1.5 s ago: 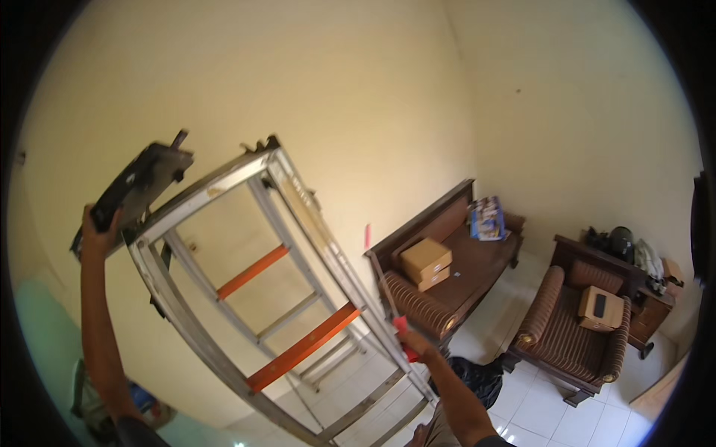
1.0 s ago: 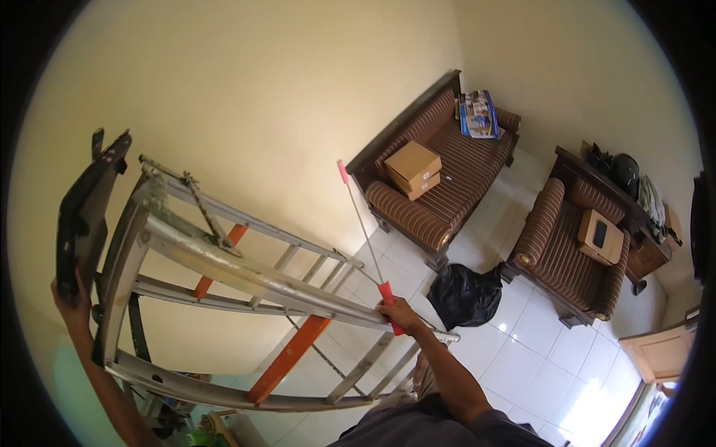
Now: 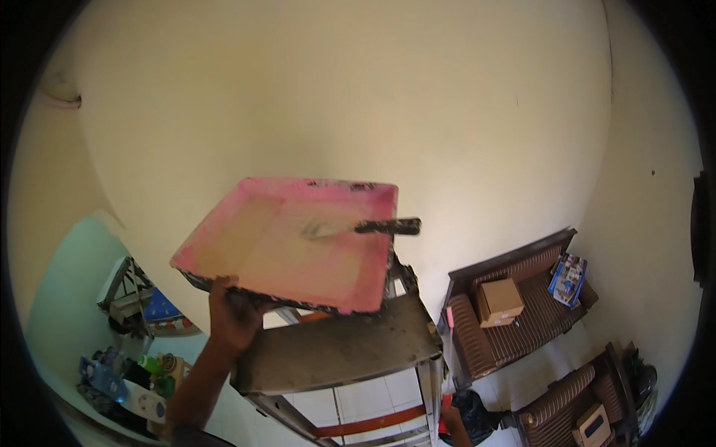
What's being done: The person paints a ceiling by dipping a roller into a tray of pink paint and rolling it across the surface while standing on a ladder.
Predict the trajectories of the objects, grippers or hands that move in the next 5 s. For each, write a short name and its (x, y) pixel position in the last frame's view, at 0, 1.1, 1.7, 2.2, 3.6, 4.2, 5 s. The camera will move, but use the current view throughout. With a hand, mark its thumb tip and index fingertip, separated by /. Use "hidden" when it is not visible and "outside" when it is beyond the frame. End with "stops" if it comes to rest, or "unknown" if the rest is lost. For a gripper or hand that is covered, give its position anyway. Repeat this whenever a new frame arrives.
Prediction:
pink paint tray with putty knife: (296, 244) (290, 262) (298, 272) (305, 269) (322, 242) (330, 248) (334, 254)
long paint roller with red handle: (450, 363) (433, 316) (461, 310) (515, 231) (415, 253) (415, 251) (465, 271)
left hand: (230, 276)/(249, 268) (218, 307)/(238, 290) (251, 337)/(251, 338) (267, 339)/(265, 338) (267, 266)/(264, 269) (271, 275)/(284, 269) (273, 276)/(282, 273)
right hand: (437, 409)/(437, 412) (433, 390)/(434, 387) (450, 393)/(454, 395) (513, 382)/(523, 372) (548, 339)/(559, 295) (577, 331)/(580, 284) (635, 350)/(632, 306)

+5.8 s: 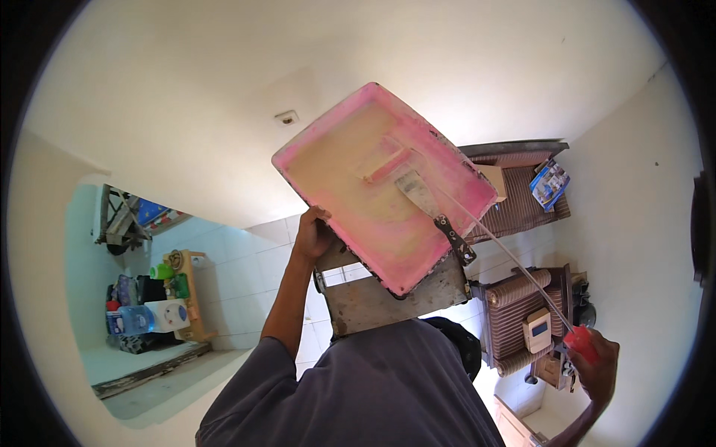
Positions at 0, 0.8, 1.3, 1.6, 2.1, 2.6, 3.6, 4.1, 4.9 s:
pink paint tray with putty knife: (383, 187) (385, 183) (281, 219) (242, 238) (236, 245) (236, 247) (232, 253) (238, 244) (243, 243)
long paint roller with red handle: (501, 245) (497, 128) (398, 1) outside outside outside hidden hidden outside
left hand: (322, 213)/(332, 200) (321, 224)/(341, 203) (239, 293)/(238, 255) (216, 309)/(210, 277) (215, 310)/(212, 280) (216, 312)/(212, 284) (222, 320)/(216, 300) (226, 317)/(223, 297) (228, 314)/(227, 295)
right hand: (566, 353)/(580, 327) (553, 292)/(562, 286) (437, 123)/(437, 117) (366, 84)/(372, 78) (338, 98)/(350, 87) (315, 71)/(328, 60) outside outside (311, 72)/(324, 59)

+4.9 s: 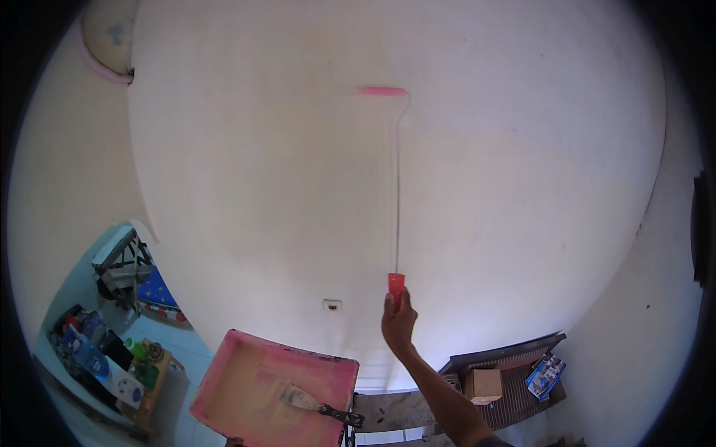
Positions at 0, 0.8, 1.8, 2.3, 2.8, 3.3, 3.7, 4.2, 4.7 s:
pink paint tray with putty knife: (276, 393) (284, 391) (280, 389) (280, 388) (283, 387) (284, 391) stops
long paint roller with red handle: (398, 196) (415, 172) (394, 182) (381, 45) (364, 57) (381, 223) (425, 233) (419, 239) (414, 238)
left hand: (239, 440)/(241, 425) (245, 437)/(246, 420) (242, 436)/(243, 418) (244, 438)/(243, 419) (247, 436)/(245, 417) (241, 432)/(245, 409) stops
right hand: (388, 293)/(398, 285) (412, 258)/(422, 250) (389, 270)/(400, 262) (370, 109)/(379, 114) (359, 132)/(371, 133) (387, 315)/(397, 303) (422, 323)/(431, 315) (412, 323)/(422, 315) (410, 325)/(419, 316)

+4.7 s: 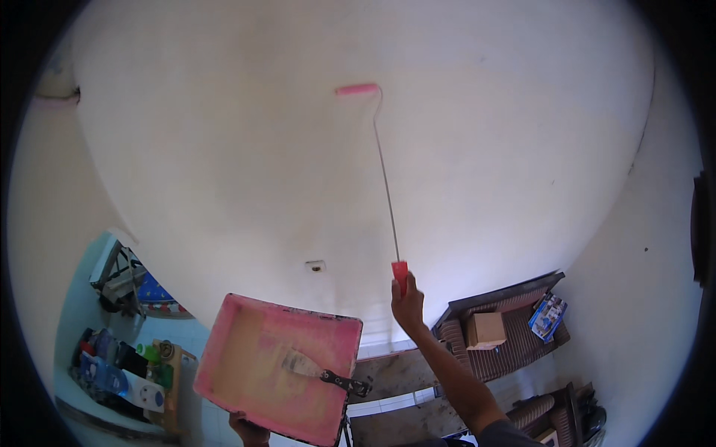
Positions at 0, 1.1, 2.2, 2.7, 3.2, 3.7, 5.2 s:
pink paint tray with putty knife: (280, 367) (279, 370) (283, 373) (295, 370) (315, 355) (336, 351) (364, 337)
long paint roller with red handle: (386, 184) (363, 200) (350, 198) (409, 198) (398, 102) (457, 263) (432, 296)
left hand: (242, 410)/(243, 387) (240, 414)/(241, 392) (246, 419)/(245, 394) (252, 415)/(255, 389) (262, 391)/(270, 372) (279, 383)/(294, 364) (305, 354)/(318, 344)
right hand: (393, 280)/(403, 269) (372, 296)/(382, 286) (363, 293)/(374, 282) (414, 294)/(421, 287) (407, 191)/(415, 188) (449, 359)/(456, 356) (422, 394)/(420, 390)

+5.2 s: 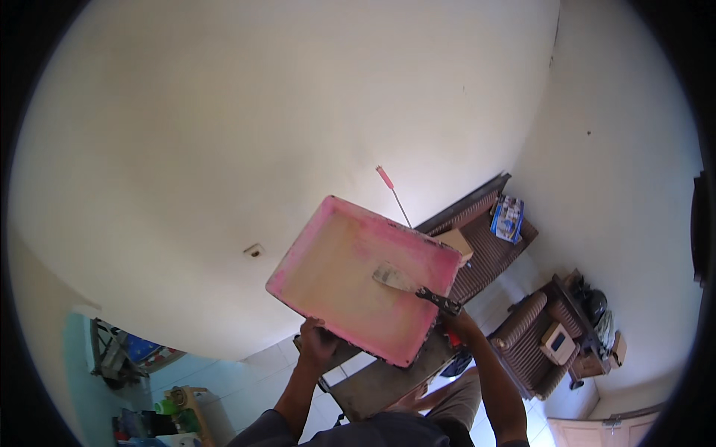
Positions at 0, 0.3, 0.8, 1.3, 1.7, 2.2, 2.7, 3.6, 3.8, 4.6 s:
pink paint tray with putty knife: (365, 279) (355, 285) (352, 290) (344, 268) (301, 176) (370, 205) (391, 217) (371, 208) (374, 216) (380, 223)
long paint roller with red handle: (407, 221) (408, 227) (411, 248) (406, 239) (411, 258) (426, 312) (485, 250) (459, 208) (457, 212) (475, 226)
left hand: (321, 319)/(326, 306) (307, 324)/(314, 305) (309, 327)/(314, 314) (296, 301)/(298, 287) (216, 203)/(222, 189) (278, 227)/(295, 208) (339, 248)/(336, 242) (324, 242)/(324, 240) (330, 249)/(330, 246) (341, 258)/(338, 259)
right hand: (438, 311)/(434, 309) (424, 320)/(426, 320) (421, 342)/(426, 330) (417, 340)/(426, 331) (415, 338)/(425, 330) (409, 333)/(424, 327) (498, 327)/(507, 323) (569, 250)/(569, 229) (562, 244)/(561, 222) (582, 238)/(582, 221)

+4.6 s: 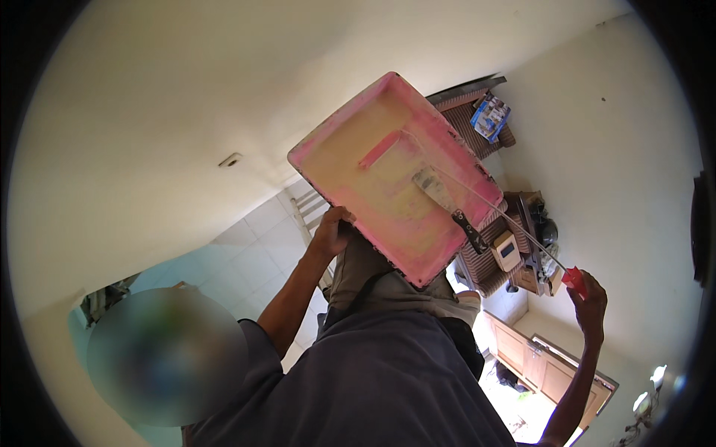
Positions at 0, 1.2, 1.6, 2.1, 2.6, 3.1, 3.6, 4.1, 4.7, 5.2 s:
pink paint tray with putty knife: (395, 177) (392, 177) (393, 178) (385, 174) (376, 170) (366, 175) (357, 175) (360, 174) (351, 178) (349, 181)
long paint roller with red handle: (492, 206) (493, 207) (484, 213) (497, 219) (484, 205) (467, 65) outside outside hidden hidden
left hand: (347, 214)/(343, 215) (345, 217)/(352, 205) (344, 221)/(347, 213) (332, 215)/(338, 204) (335, 225)/(334, 217) (325, 233)/(331, 218) (330, 235)/(333, 219) (334, 232)/(338, 215) stops
right hand: (571, 287)/(579, 273) (578, 283)/(583, 265) (562, 285)/(569, 268) (576, 286)/(580, 273) (547, 272)/(551, 260) (515, 230)/(518, 220) (448, 170)/(447, 152) (421, 181)/(425, 159) (418, 141)/(422, 105) (376, 84)/(389, 53)

